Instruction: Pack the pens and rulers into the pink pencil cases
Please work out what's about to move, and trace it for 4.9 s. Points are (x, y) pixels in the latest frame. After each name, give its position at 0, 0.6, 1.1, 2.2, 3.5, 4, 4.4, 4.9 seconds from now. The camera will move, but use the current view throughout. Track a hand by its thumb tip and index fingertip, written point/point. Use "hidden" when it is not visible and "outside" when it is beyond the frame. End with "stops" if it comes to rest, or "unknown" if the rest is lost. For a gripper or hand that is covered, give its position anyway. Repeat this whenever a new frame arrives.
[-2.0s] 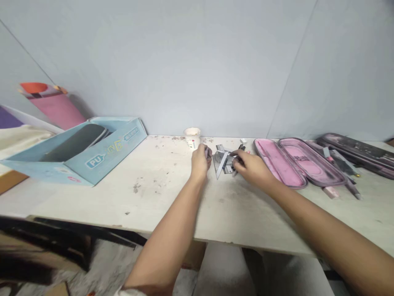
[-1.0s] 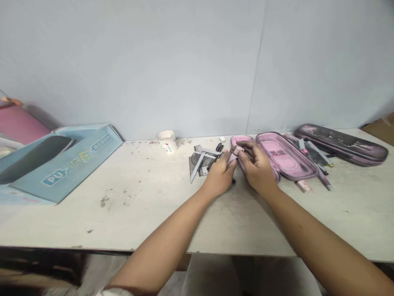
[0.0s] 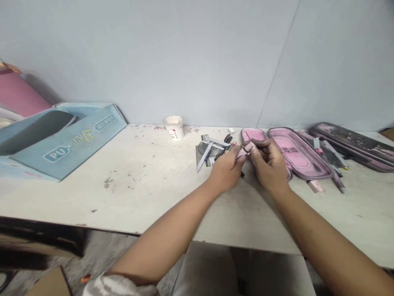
pale pink highlighter: (242, 153) (240, 152) (237, 144) (210, 151) hidden hidden (304, 157) (304, 157)
pink highlighter cap: (249, 147) (246, 151) hidden (202, 139) hidden hidden hidden hidden
black marker pen: (242, 174) (242, 174) (242, 174) (242, 174) (242, 174) (242, 174) (242, 174) (237, 163)
left hand: (244, 157)/(246, 150) (243, 155)/(245, 147) (237, 141)/(239, 153) (199, 131)/(210, 139) (291, 178)/(295, 166) (261, 158)/(261, 153) (227, 159)/(226, 157) (229, 158)/(225, 164)
right hand: (253, 149)/(253, 147) (247, 153)/(244, 150) (248, 154)/(239, 143) (236, 157)/(222, 162) (323, 151)/(320, 147) (298, 154)/(297, 156) (236, 173)/(239, 162) (238, 168)/(234, 161)

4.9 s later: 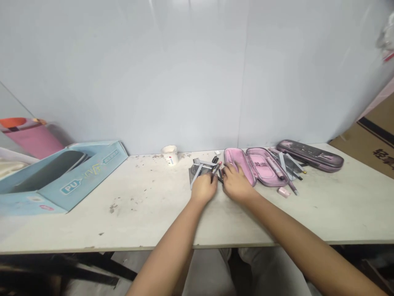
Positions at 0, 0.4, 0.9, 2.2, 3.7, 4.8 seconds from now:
black marker pen: (220, 177) (238, 171) (277, 167) (273, 177) stops
white pen with pink top: (214, 170) (214, 170) (214, 170) (230, 164) (219, 174) (216, 186)
left hand: (217, 175)/(215, 181) (239, 168)/(236, 173) (280, 171)/(280, 165) (228, 168)/(232, 171) (195, 155)/(194, 161) (208, 158)/(206, 158)
right hand: (225, 182)/(222, 177) (241, 175)/(240, 172) (279, 168)/(282, 167) (229, 162)/(227, 155) (227, 174)/(229, 173) (218, 165)/(219, 158)

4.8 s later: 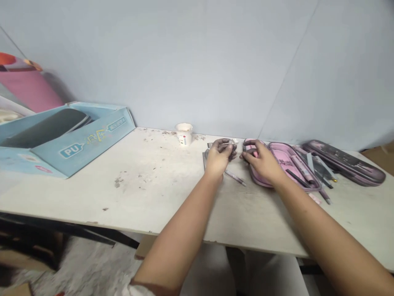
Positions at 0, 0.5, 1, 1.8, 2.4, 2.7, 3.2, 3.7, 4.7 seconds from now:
white pen with pink top: (235, 177) (255, 158) (248, 163) (270, 149) (256, 163) (257, 160) (258, 161) (260, 160) (250, 152)
left hand: (234, 144)/(230, 143) (253, 165)/(255, 161) (243, 166)/(251, 156) (234, 154)/(238, 149) (246, 167)/(251, 159) (244, 166)/(250, 157) (244, 166)/(250, 157) (247, 165)/(251, 157) (260, 157)/(263, 155)
right hand: (243, 154)/(243, 146) (264, 152)/(267, 148) (246, 166)/(252, 148) (281, 151)/(276, 149) (269, 159)/(266, 164) (270, 160)/(267, 160) (269, 162)/(265, 159) (275, 160)/(269, 158) (265, 161)/(268, 173)

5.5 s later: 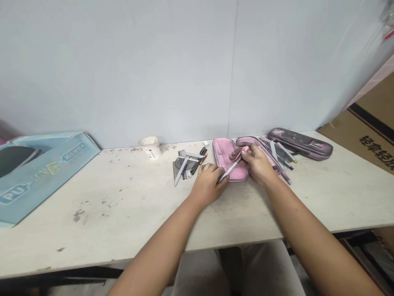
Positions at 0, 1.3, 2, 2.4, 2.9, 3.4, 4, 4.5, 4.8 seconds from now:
dark purple pen: (195, 167) (195, 167) (227, 154) (255, 158) (259, 159) (264, 160) stops
left hand: (229, 176)/(225, 179) (188, 169)/(181, 165) (227, 157)/(231, 161) (259, 166)/(258, 164) (198, 166)/(198, 160) (187, 171)/(190, 161) (184, 169)/(185, 163) (178, 163)/(183, 160) (197, 170)/(200, 162)
right hand: (240, 151)/(240, 147) (234, 155)/(237, 154) (230, 155)/(228, 155) (262, 157)/(266, 156) (254, 157)/(258, 154) (203, 161)/(203, 159) (200, 166)/(203, 164) (210, 170)/(209, 168) (213, 170)/(210, 166)

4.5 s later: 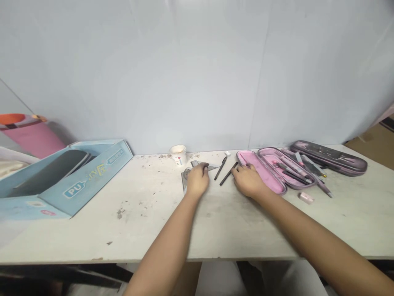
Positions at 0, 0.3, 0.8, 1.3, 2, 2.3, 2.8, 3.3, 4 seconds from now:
red and black pencil: hidden (232, 172) (244, 165) (261, 155) (250, 167) (244, 172) (247, 175) (245, 178) hidden
small white pencil sharpener: (227, 153) (227, 153) (227, 153) (225, 147) (234, 165) (235, 169) (237, 173) (236, 174) (227, 170)
slim black pen: (228, 173) (222, 168) stops
left hand: (206, 169)/(209, 166) (226, 176)/(228, 169) (239, 164)/(234, 165) (226, 150)/(228, 149) (235, 164)/(235, 162) (241, 168)/(240, 171) (242, 174)/(243, 175) (239, 175)/(239, 175) (232, 167)/(231, 168)
right hand: (237, 177)/(234, 175) (241, 177)/(237, 173) (254, 166)/(250, 169) (266, 159)/(259, 159) (253, 169)/(250, 169) (252, 177)/(247, 179) (248, 177)/(249, 185) (242, 175)/(246, 184) (240, 174)/(238, 176)

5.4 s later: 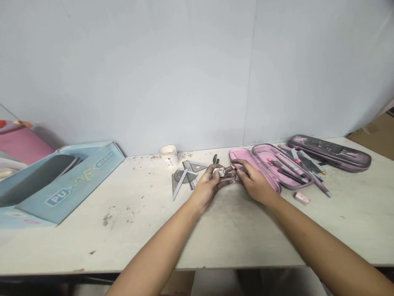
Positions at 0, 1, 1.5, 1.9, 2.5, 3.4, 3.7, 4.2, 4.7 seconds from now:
red and black pencil: (236, 169) hidden hidden hidden (276, 169) stops
small white pencil sharpener: (219, 172) (156, 166) (129, 163) (135, 161) (144, 157) (266, 132) (262, 143) (267, 148) (267, 148)
white paper cup: (169, 156) (169, 156) (167, 161) (158, 174) (163, 165) (163, 156) stops
right hand: (239, 172)/(230, 164) (240, 161)/(241, 160) (165, 164)/(168, 161) (154, 174)/(158, 171) (162, 164)/(161, 155) (267, 136)/(265, 132) (267, 145)/(264, 141) (240, 179)/(237, 176) (231, 182)/(231, 181)

